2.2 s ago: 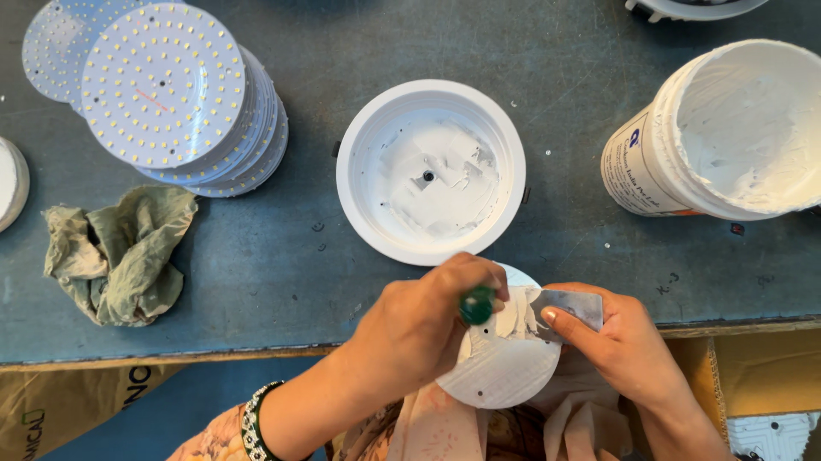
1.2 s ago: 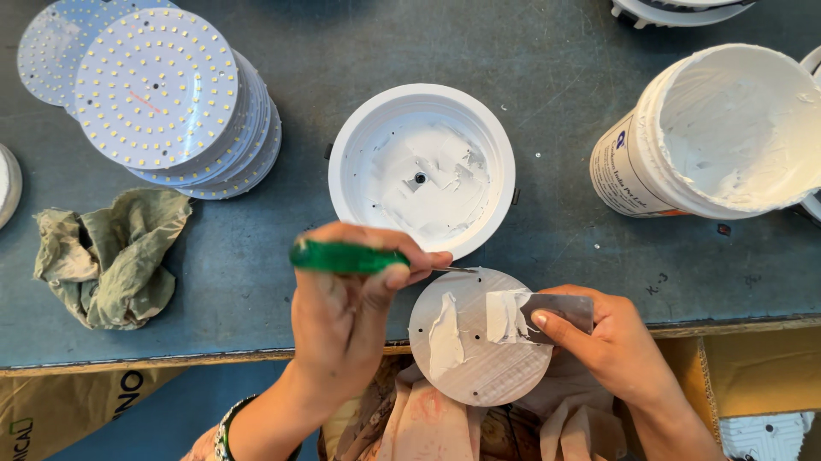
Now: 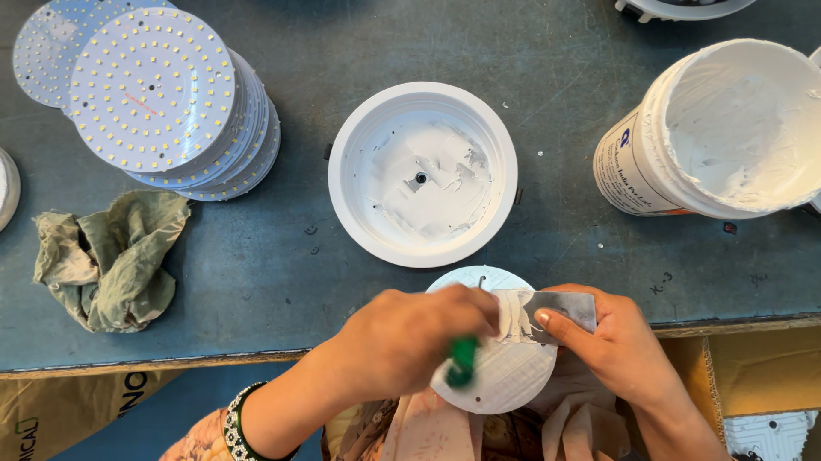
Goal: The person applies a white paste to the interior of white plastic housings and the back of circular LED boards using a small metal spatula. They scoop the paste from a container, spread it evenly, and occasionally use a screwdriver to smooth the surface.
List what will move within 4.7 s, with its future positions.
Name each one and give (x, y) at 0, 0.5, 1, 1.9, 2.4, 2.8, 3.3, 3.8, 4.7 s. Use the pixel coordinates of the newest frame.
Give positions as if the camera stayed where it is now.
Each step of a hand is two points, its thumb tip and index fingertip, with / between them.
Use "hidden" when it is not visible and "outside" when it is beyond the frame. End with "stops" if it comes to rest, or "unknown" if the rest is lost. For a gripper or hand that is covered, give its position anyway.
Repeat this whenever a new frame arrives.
green-handled screwdriver: (464, 352) (390, 269) (409, 277) (257, 242) (265, 314) stops
round LED board with paste-coated metal back: (489, 339) (487, 329) (487, 338) (506, 323) (557, 291) (555, 303) (542, 307) (524, 322) (494, 341)
small flat metal spatula: (552, 314) (550, 305) (551, 315) (570, 300) (621, 275) (620, 285) (611, 290) (591, 303) (590, 315)
left hand: (465, 337)/(484, 319) (396, 273)/(385, 247) (412, 283)/(400, 256) (265, 250)/(247, 225) (218, 422)/(219, 372) (336, 430)/(348, 392) (394, 405)/(408, 374) (381, 399)/(404, 369) (308, 356)/(418, 267)
right hand: (545, 316)/(534, 301) (545, 311)/(535, 298) (545, 317)/(536, 302) (567, 302)/(555, 286) (620, 283)/(612, 267) (620, 294)/(611, 276) (610, 299)/(600, 277) (597, 308)/(589, 287) (598, 321)/(578, 298)

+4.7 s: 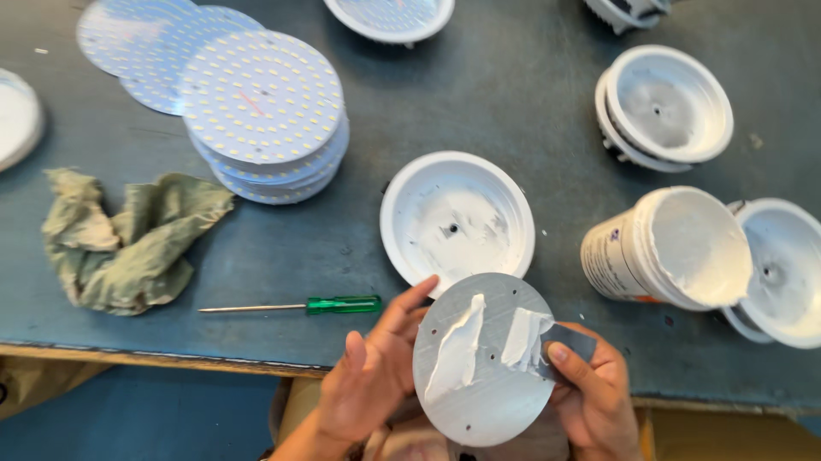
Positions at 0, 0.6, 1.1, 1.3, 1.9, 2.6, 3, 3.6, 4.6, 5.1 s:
round LED board with paste-coated metal back: (486, 359) (417, 347) (392, 342) (386, 343) (381, 332) (398, 347) (414, 353) (433, 374) (421, 364) (403, 366)
small flat metal spatula: (554, 346) (483, 343) (478, 351) (512, 350) (453, 361) (468, 335) (445, 316) (494, 322) (431, 345) (423, 359)
left hand: (346, 348)/(429, 283) (343, 363)/(404, 246) (292, 372)/(392, 240) (282, 364)/(391, 242) (275, 329)/(404, 236) (311, 338)/(426, 259) (355, 378)/(425, 268) outside/(425, 266) outside/(399, 262) outside/(407, 258)
right hand: (561, 351)/(543, 331) (498, 342)/(476, 328) (501, 358)/(491, 348) (536, 360)/(530, 351) (463, 384)/(459, 379) (491, 352)/(475, 339) (460, 339)/(448, 317) (493, 322)/(489, 295) (453, 368)/(447, 339) (455, 375)/(444, 351)

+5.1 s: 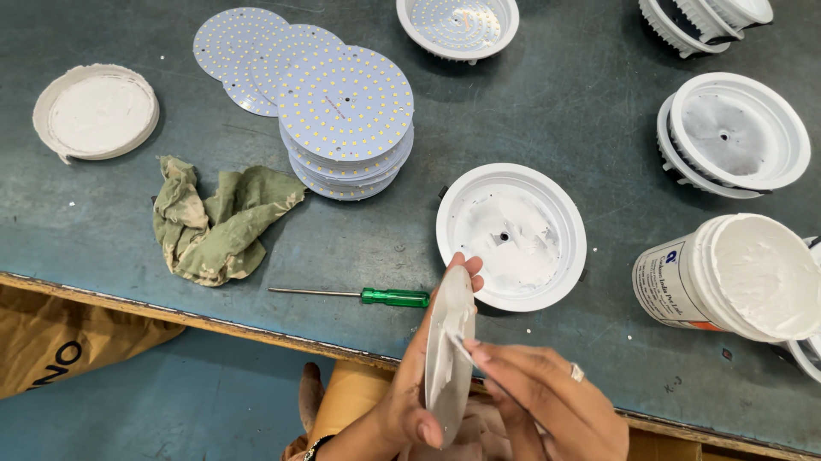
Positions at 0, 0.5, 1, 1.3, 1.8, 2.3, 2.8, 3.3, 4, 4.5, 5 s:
round LED board with paste-coated metal back: (449, 356) (468, 363) (446, 341) (443, 348) (441, 344) (437, 340) (425, 337) (423, 336) (413, 348) (424, 336) (426, 329)
small flat metal spatula: (467, 355) (536, 325) (494, 333) (451, 330) (454, 345) (437, 363) (427, 378) (450, 399) (447, 377) (424, 369) (433, 369)
left hand: (431, 439)/(459, 260) outside/(462, 262) (458, 446)/(427, 254) (445, 443)/(427, 254) (429, 435)/(434, 253) (397, 399)/(435, 256) (352, 364)/(432, 261) (349, 328)/(437, 262) (353, 418)/(432, 251) (351, 348)/(444, 256) (352, 320)/(445, 257)
right hand: (495, 375)/(488, 350) (527, 321)/(523, 301) (488, 335)/(483, 306) (465, 357)/(464, 326) (468, 376)/(464, 343) (459, 396)/(453, 363) (446, 415)/(444, 392) (473, 431)/(464, 410) (470, 416)/(466, 383) (449, 414)/(443, 380) (454, 403)/(447, 382)

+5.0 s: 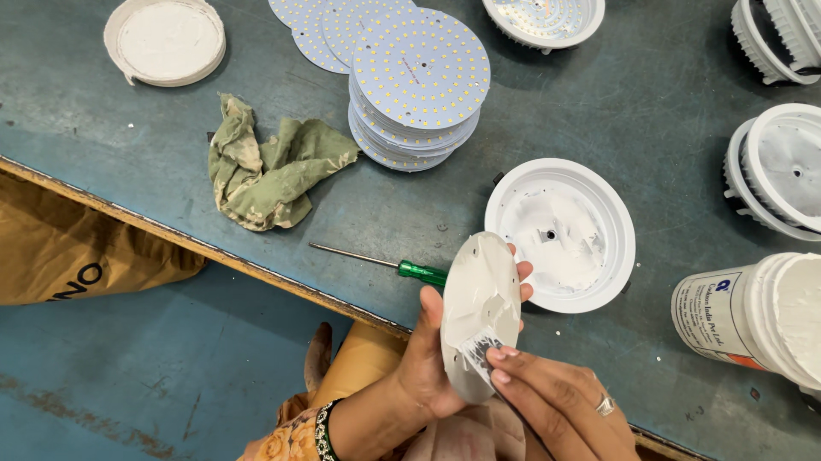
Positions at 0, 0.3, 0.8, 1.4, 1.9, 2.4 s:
round LED board with paste-coated metal back: (481, 316) (478, 314) (476, 316) (483, 313) (478, 302) (462, 295)
small flat metal spatula: (484, 357) (485, 369) (495, 365) (490, 370) (508, 356) (505, 374)
left hand: (418, 292)/(505, 251) (419, 291)/(497, 245) (424, 302)/(499, 248) (432, 298)/(502, 246) (418, 282)/(494, 232) (401, 277)/(470, 228)
right hand: (498, 394)/(499, 372) (499, 406)/(499, 386) (530, 403)/(523, 376) (512, 410)/(512, 382) (533, 395)/(530, 371) (510, 408)/(517, 391)

